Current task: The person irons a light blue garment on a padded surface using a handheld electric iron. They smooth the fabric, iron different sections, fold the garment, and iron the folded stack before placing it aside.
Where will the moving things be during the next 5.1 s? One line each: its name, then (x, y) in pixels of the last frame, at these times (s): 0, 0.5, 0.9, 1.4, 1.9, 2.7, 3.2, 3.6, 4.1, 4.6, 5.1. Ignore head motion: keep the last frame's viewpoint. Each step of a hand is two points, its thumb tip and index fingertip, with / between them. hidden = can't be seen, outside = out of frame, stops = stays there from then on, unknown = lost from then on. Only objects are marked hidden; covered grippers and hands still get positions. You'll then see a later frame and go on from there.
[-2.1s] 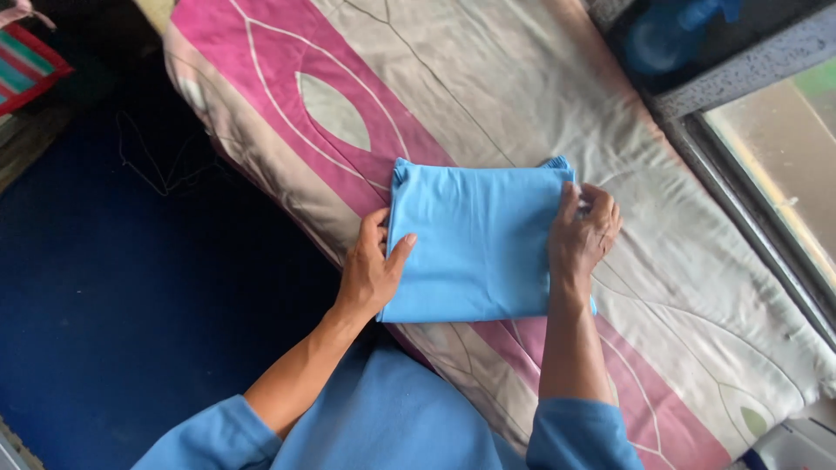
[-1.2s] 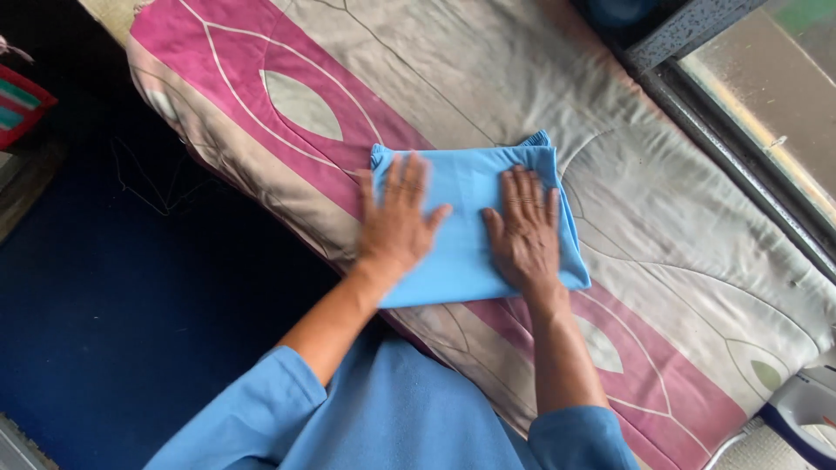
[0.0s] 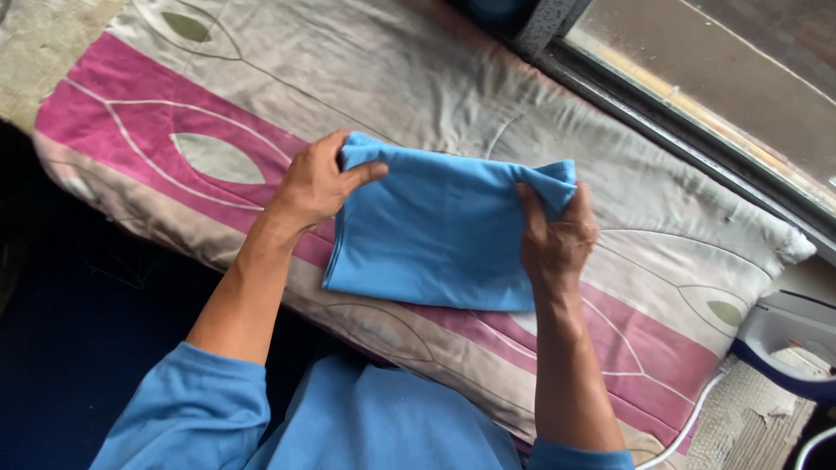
light blue folded garment: (444, 228) (472, 226) (472, 226) (472, 226) (472, 226) (472, 226) (472, 226) (472, 226) (472, 226) (472, 226) (460, 224)
white and purple electric iron: (790, 342) (790, 342) (790, 342) (674, 319) (592, 256) (576, 242) (429, 280) (537, 338) outside outside (835, 369)
left hand: (386, 173)/(360, 163) (455, 252)/(436, 188) (456, 198)/(441, 136) (451, 198)/(437, 135) (450, 190)/(435, 131) (425, 171)/(437, 136) (415, 138)/(432, 136) (438, 154)/(430, 126) (435, 155)/(395, 139) (430, 149)/(404, 150) (424, 148)/(412, 139)
right hand: (519, 185)/(548, 200) (508, 282)/(557, 251) (817, 388)/(826, 416) (687, 290)/(702, 330) (599, 216)/(628, 258) (569, 203)/(615, 244) (392, 294)/(441, 294) (516, 335)/(555, 354) outside (824, 376)/outside (531, 192)/(606, 158)

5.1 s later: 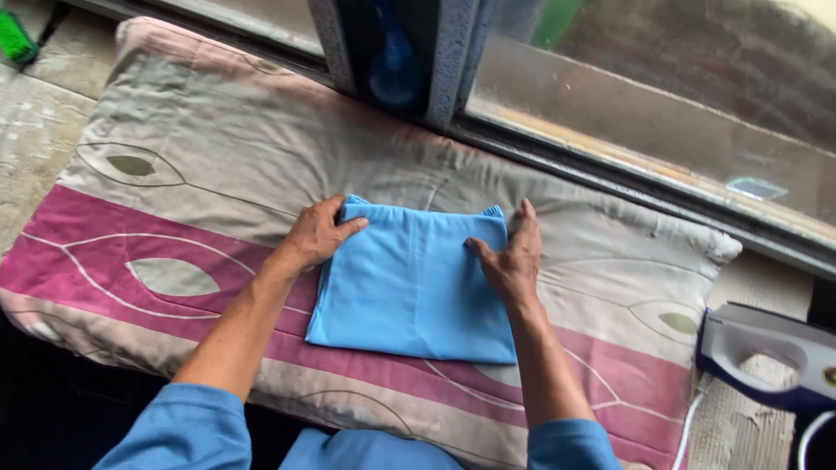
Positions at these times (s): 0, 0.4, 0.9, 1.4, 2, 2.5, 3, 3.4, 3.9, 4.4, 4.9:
light blue folded garment: (415, 282) (443, 224) (440, 274) (440, 274) (440, 274) (440, 274) (440, 274) (440, 274) (440, 274) (433, 272) (387, 356)
white and purple electric iron: (773, 358) (773, 358) (773, 358) (783, 356) (486, 246) (397, 222) (471, 237) (596, 240) (785, 348) (740, 361) (740, 361)
left hand: (364, 221)/(354, 214) (338, 211)/(338, 189) (350, 361)/(375, 349) (440, 388)/(457, 332) (451, 381)/(453, 333) (447, 390)/(450, 331) (446, 388)/(451, 332) (420, 352)/(416, 319) (388, 303)/(344, 314) (376, 310)/(365, 310) (332, 445)/(348, 417)
right hand: (471, 241)/(529, 199) (513, 229)/(529, 203) (555, 402)/(560, 390) (750, 362)/(802, 381) (469, 253)/(519, 248) (382, 232)/(424, 213) (452, 239)/(501, 229) (569, 223)/(614, 231) (799, 353)/(829, 373) (741, 406)/(733, 424) (386, 429)/(406, 404)

